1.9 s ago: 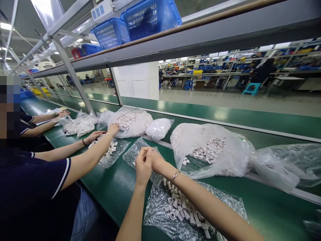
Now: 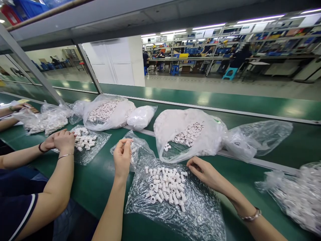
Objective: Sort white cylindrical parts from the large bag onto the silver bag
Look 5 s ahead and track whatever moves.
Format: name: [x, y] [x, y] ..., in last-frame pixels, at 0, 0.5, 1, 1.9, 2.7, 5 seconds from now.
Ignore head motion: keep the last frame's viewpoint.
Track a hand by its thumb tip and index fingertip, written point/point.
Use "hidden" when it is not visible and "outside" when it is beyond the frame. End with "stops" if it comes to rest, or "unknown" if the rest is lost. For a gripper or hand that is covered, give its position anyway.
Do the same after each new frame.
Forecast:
handful of white cylindrical parts: hidden [194, 163] [189, 176] [189, 186] [194, 185] hidden
right hand: [189, 166]/[187, 169] [195, 164]/[188, 162] [185, 177]/[187, 179] [180, 187]/[182, 187] [189, 186]/[190, 188] [179, 183]/[170, 179]

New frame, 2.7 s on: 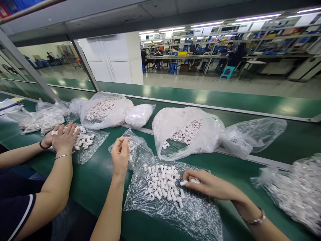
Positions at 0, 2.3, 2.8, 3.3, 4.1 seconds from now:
handful of white cylindrical parts: hidden hidden [172, 176] [180, 175] [186, 177]
right hand: [187, 183]/[188, 185] [177, 180]/[169, 176] [174, 180]/[173, 176] [178, 176]/[182, 175] [178, 177]/[178, 182]

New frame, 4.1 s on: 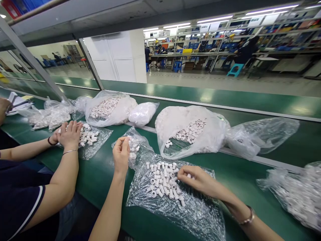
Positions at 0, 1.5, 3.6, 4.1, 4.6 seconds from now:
handful of white cylindrical parts: hidden hidden [178, 171] [193, 165] [187, 163]
right hand: [181, 175]/[181, 180] [183, 171]/[184, 176] [179, 172]/[179, 171] [183, 165]/[182, 164] [186, 159]/[180, 161]

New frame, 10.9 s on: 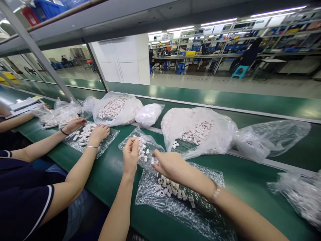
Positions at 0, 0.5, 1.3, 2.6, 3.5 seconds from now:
handful of white cylindrical parts: hidden hidden [192, 201] [193, 202] [204, 184]
right hand: [154, 163]/[154, 159] [172, 171]/[171, 173] [197, 212]/[195, 199] [195, 209]/[196, 202] [207, 177]/[192, 179]

